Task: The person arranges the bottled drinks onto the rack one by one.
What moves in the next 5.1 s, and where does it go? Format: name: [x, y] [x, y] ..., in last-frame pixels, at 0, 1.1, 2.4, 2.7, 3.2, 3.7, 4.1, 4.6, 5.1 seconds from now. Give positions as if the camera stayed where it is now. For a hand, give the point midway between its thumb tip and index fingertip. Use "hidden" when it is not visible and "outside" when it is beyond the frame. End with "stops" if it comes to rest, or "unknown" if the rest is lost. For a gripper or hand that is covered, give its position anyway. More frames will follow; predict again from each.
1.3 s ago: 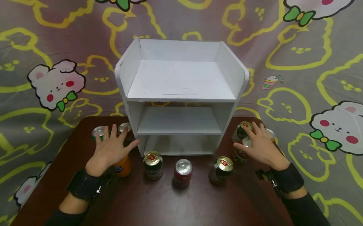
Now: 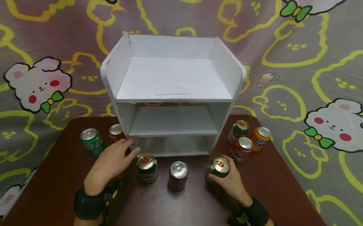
green and gold kvass can: [218, 171] [220, 163] [224, 106] [219, 92] [208, 78] [205, 75] [204, 73] [200, 72] [191, 73]
left hand: [137, 148] [141, 152] [142, 153] [143, 152] stops
right hand: [216, 166] [216, 160] [217, 97] [214, 82] [203, 68] [200, 64] [198, 70] [192, 76] [183, 76]

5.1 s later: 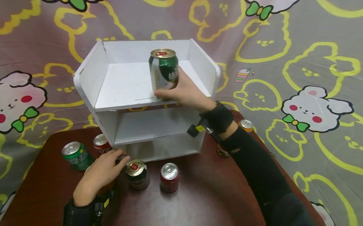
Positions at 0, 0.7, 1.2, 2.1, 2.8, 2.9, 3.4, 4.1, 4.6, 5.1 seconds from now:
green and gold kvass can: [164, 74] [152, 75] [138, 76] [131, 76] [130, 76] [130, 75] [127, 75] [126, 75] [120, 75] [114, 74]
right hand: [158, 78] [146, 81] [135, 84] [128, 84] [127, 84] [127, 85] [126, 85] [128, 86] [121, 88] [114, 86]

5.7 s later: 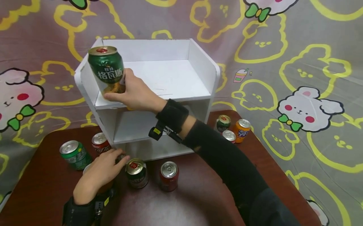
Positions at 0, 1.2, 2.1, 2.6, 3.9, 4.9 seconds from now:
right hand: [110, 85] [147, 97] [207, 134] [224, 135] stops

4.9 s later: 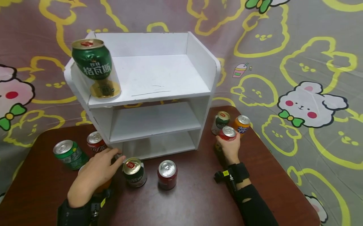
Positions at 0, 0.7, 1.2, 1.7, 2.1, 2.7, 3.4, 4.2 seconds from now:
red Coca-Cola can: [226, 138] [227, 137] [226, 135] [220, 137] [216, 123] [205, 89] [186, 73] [181, 70]
right hand: [225, 133] [225, 132] [221, 130] [213, 131] [208, 112] [194, 77] [181, 60] [175, 60]

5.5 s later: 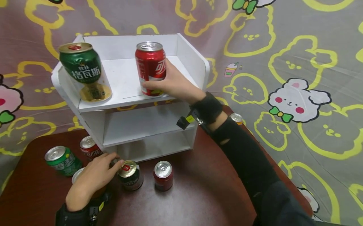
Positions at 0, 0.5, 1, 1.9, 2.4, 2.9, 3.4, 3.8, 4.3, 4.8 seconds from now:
red Coca-Cola can: [151, 68] [146, 68] stops

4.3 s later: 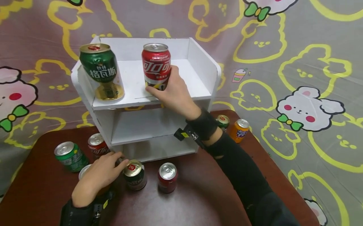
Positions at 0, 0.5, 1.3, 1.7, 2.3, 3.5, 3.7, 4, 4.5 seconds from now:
left hand: [127, 160] [126, 160] [126, 160] [127, 159] [127, 160] [128, 158] [128, 163] [136, 166] [137, 168]
right hand: [155, 77] [155, 75] [155, 77] [154, 76] [151, 78] [198, 130] [201, 139] [205, 145] [209, 154]

